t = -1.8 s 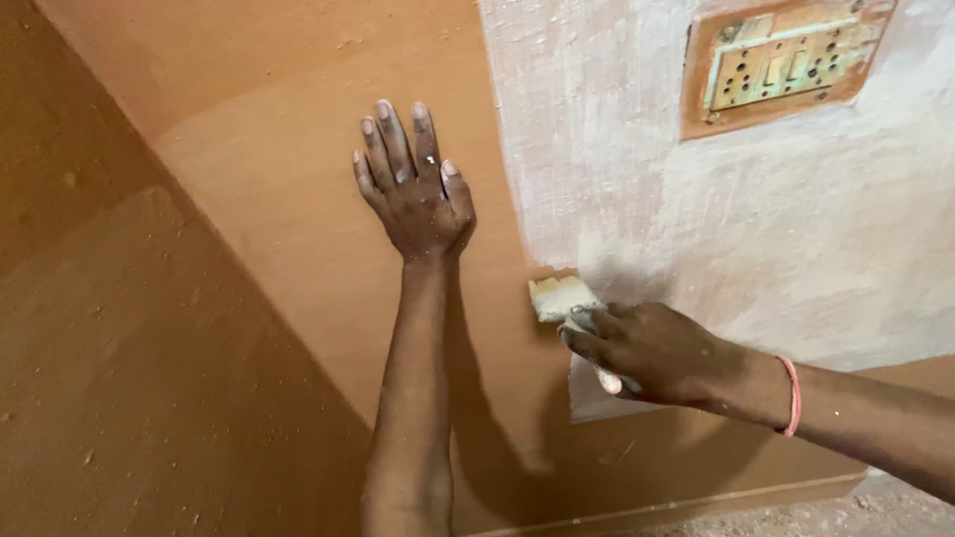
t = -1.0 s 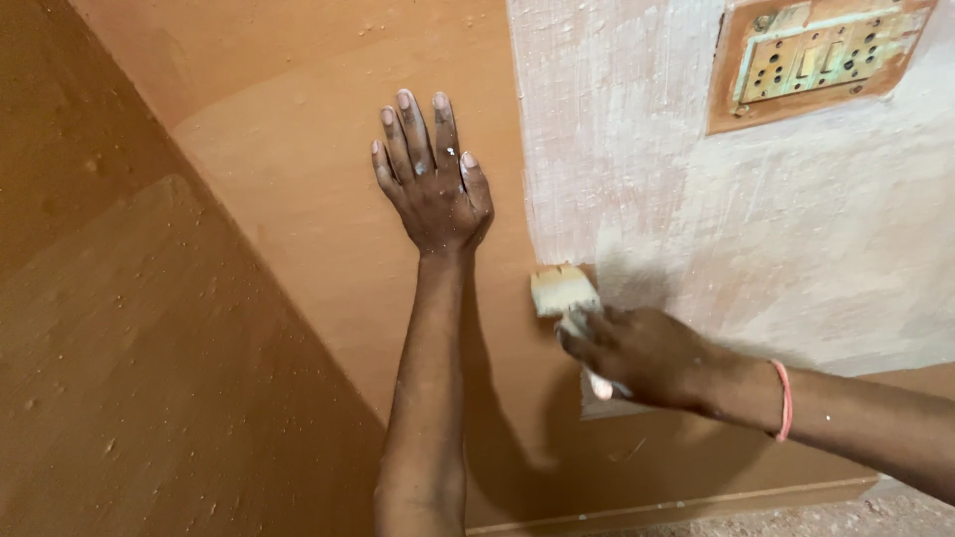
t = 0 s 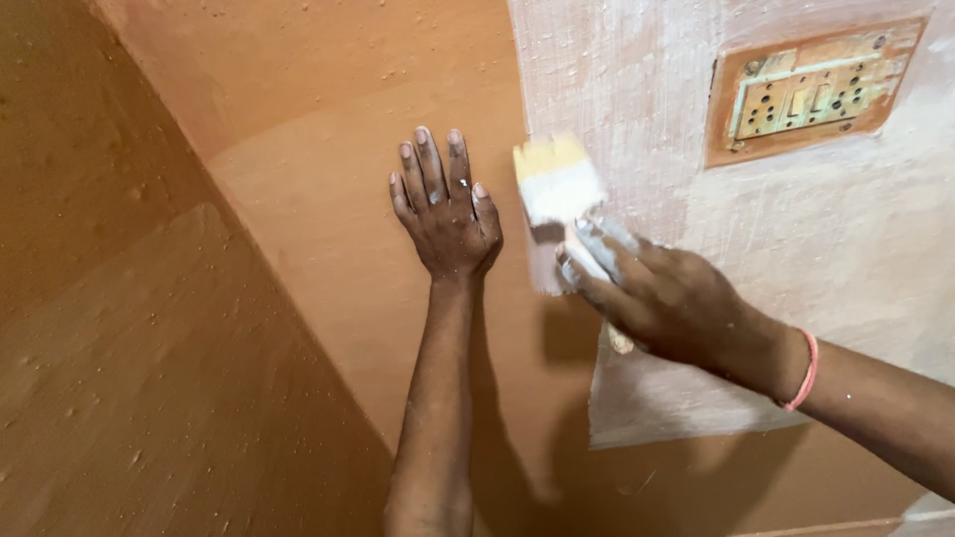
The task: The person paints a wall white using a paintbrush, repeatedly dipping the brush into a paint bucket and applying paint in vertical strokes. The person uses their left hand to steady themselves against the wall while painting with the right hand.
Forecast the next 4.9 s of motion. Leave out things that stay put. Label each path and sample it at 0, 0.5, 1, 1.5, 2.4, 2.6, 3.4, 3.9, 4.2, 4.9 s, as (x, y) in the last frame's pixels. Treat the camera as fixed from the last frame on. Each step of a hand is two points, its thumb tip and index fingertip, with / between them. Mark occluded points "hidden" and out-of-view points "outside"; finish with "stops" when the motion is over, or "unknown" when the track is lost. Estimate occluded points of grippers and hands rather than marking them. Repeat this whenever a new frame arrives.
paintbrush with yellow bristles: (567, 213) (574, 356) (569, 219) (574, 248) (581, 314) (604, 182) (682, 184) (692, 399) outside outside
left hand: (474, 187)/(452, 135) (474, 188)/(452, 135) (477, 188)/(455, 137) (476, 188)/(456, 136) (478, 190)/(459, 136) (479, 191)/(459, 136) (481, 189)/(461, 137) (492, 191)/(469, 144) (509, 194)/(486, 151) outside
right hand: (609, 288)/(576, 264) (603, 410)/(566, 371) (607, 259)/(574, 246) (619, 305)/(577, 270) (597, 357)/(582, 335) (629, 244)/(624, 226) (709, 243)/(693, 226) (730, 452)/(707, 427) outside outside

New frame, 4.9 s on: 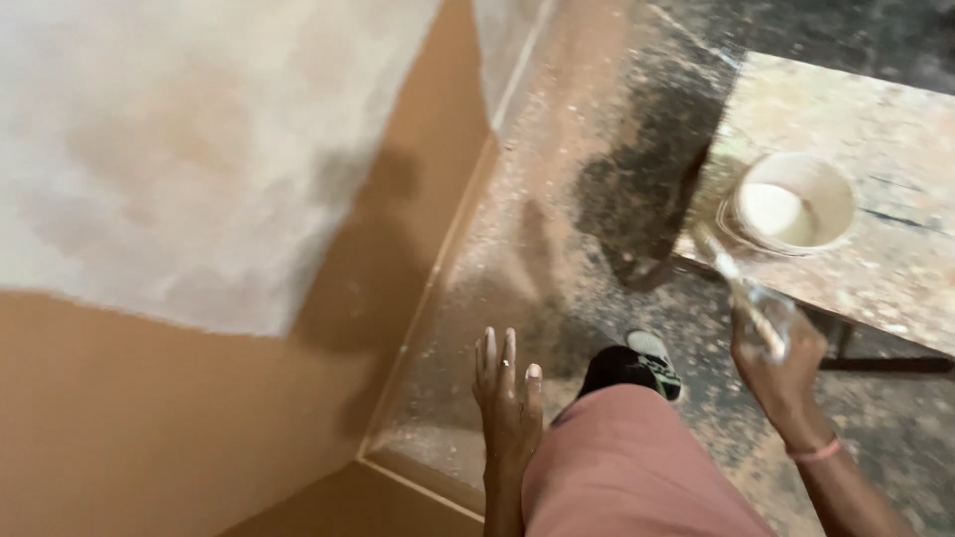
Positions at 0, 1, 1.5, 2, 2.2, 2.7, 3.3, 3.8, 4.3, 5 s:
paintbrush with yellow bristles: (736, 280) (766, 243) (814, 291) (856, 264) (844, 270) (890, 286) (759, 240) (826, 246) (857, 284) (867, 255)
left hand: (533, 367)/(508, 331) (747, 316)/(714, 274) (752, 302)/(718, 256) (745, 303)/(715, 252) (736, 311)/(716, 253) (721, 322)/(722, 260) (708, 321)/(703, 279) (707, 314)/(697, 285) (720, 305)/(712, 258) (716, 300)/(700, 263)
right hand: (740, 303)/(747, 299) (770, 251)/(768, 242) (844, 333)/(829, 311) (899, 288)/(888, 283) (891, 277)/(869, 283) (942, 287)/(940, 291) (745, 242)/(744, 238) (853, 276)/(838, 260) (920, 320)/(892, 303) (914, 255)/(911, 260)

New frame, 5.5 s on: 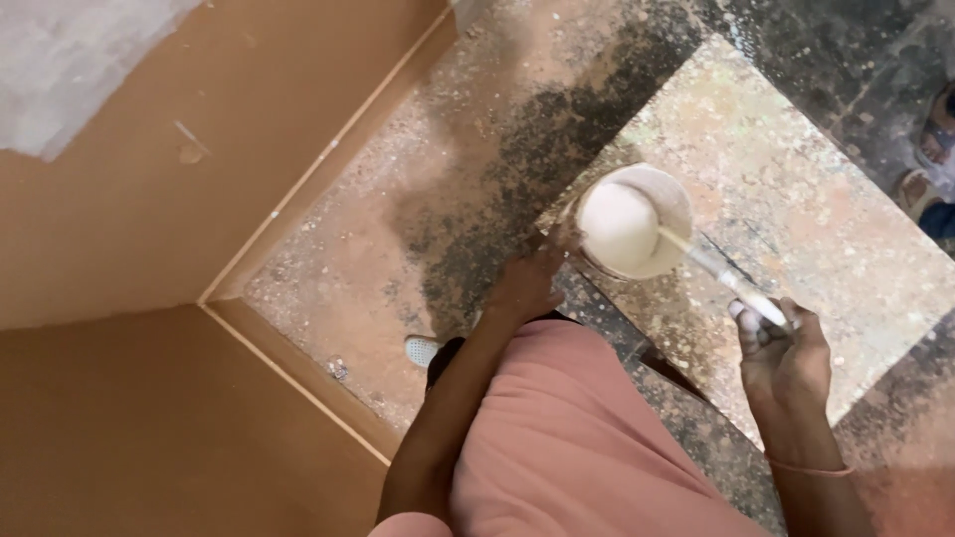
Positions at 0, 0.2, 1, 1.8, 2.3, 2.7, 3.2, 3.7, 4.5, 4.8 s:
paintbrush with yellow bristles: (722, 274) (682, 254) (285, 225) (75, 250) outside outside outside outside outside outside
left hand: (560, 293)/(559, 239) (532, 294)/(525, 226) (265, 379)/(253, 359) (153, 329)/(150, 310) outside outside outside outside outside outside
right hand: (799, 305)/(771, 297) (756, 291)/(723, 281) (343, 286)/(332, 272) (128, 282)/(138, 288) outside outside/(1, 255) outside outside outside outside

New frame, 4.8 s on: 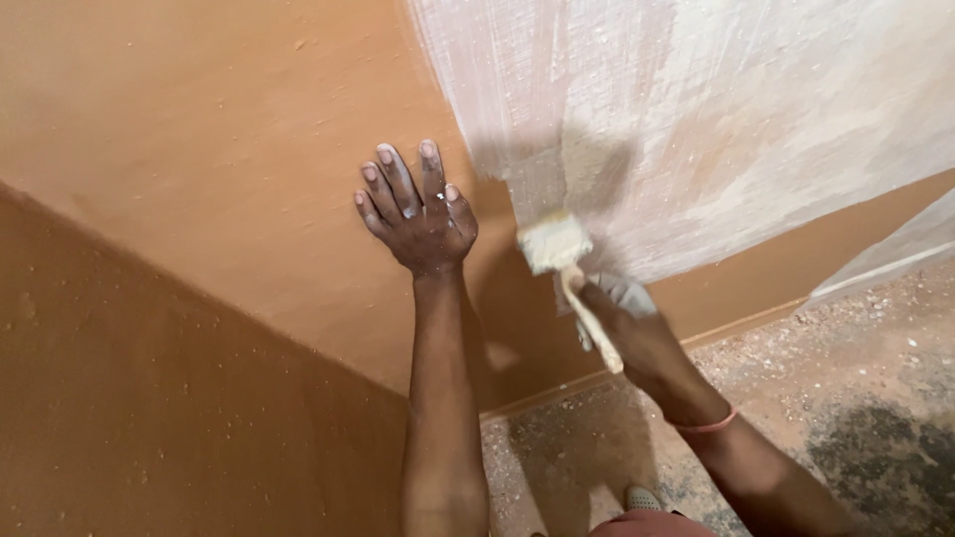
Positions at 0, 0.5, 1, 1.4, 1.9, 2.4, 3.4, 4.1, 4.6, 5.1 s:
paintbrush with yellow bristles: (564, 264) (547, 270) (540, 232) (544, 237) (565, 243) (579, 247) (552, 286) (588, 266) (580, 261) (568, 327)
right hand: (575, 277)/(564, 305) (555, 288)/(556, 321) (559, 254)/(549, 268) (559, 263)/(554, 280) (581, 267)/(579, 293) (595, 268)/(580, 284) (564, 300)/(562, 335) (598, 285)/(593, 312) (598, 284)/(593, 314) (579, 341)/(582, 373)

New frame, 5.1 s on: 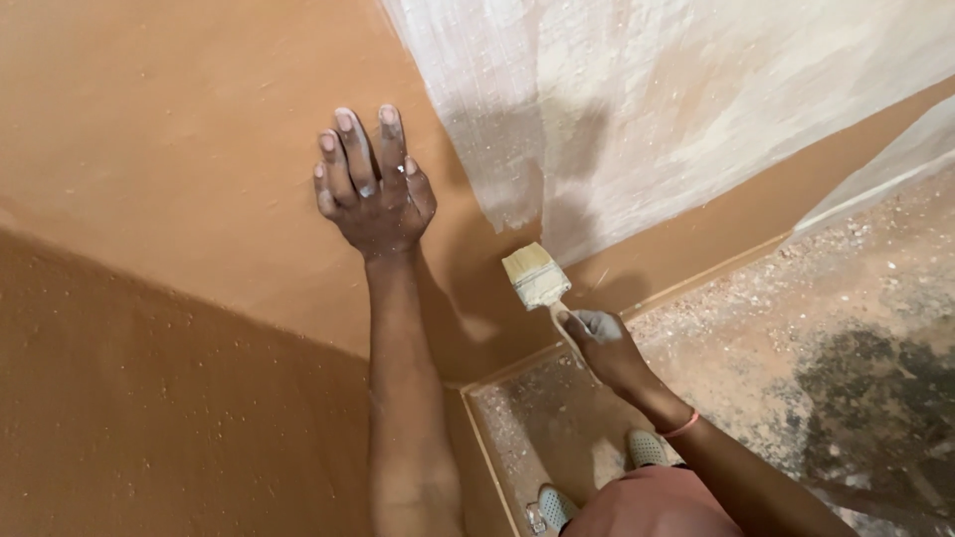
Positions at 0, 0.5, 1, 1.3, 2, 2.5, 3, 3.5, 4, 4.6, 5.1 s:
paintbrush with yellow bristles: (551, 300) (548, 243) (558, 245) (555, 253) (547, 243) (593, 223) (605, 262) (655, 314) (563, 106) (525, 162) (541, 180)
left hand: (401, 158)/(383, 111) (401, 164)/(383, 113) (400, 161)/(381, 111) (398, 163)/(379, 114) (394, 166)/(380, 116) (393, 159)/(372, 114) (308, 98)/(263, 55) (309, 82)/(248, 20) (297, 85)/(241, 29) stops
right hand: (563, 313)/(568, 345) (567, 275)/(561, 296) (576, 263)/(566, 284) (574, 276)/(562, 287) (564, 265)/(557, 279) (625, 279)/(614, 260) (633, 325)/(627, 281) (644, 350)/(647, 307) (627, 175)/(580, 178) (580, 203)/(527, 198) (598, 225)/(535, 217)

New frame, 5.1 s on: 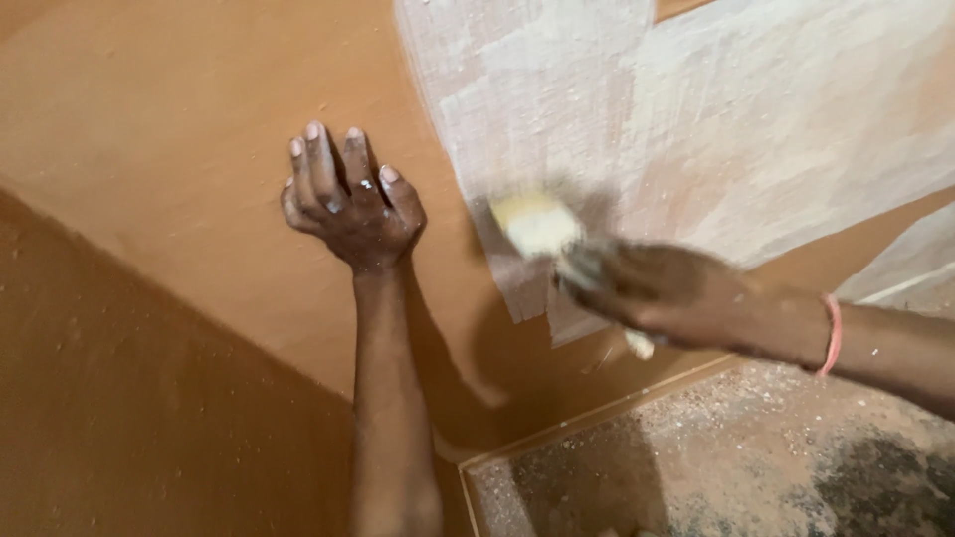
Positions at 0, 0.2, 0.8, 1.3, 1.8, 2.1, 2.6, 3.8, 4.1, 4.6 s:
paintbrush with yellow bristles: (560, 246) (519, 96) (531, 155) (534, 236) (575, 108) (581, 283) (533, 205) (444, 71) (505, 275) (495, 250)
right hand: (604, 284)/(554, 273) (566, 168)/(530, 150) (597, 210)/(579, 199) (587, 265)/(514, 242) (617, 169)/(570, 146) (619, 287)/(569, 280) (560, 253)/(523, 241) (493, 147)/(441, 122) (520, 308)/(504, 274) (537, 266)/(491, 262)

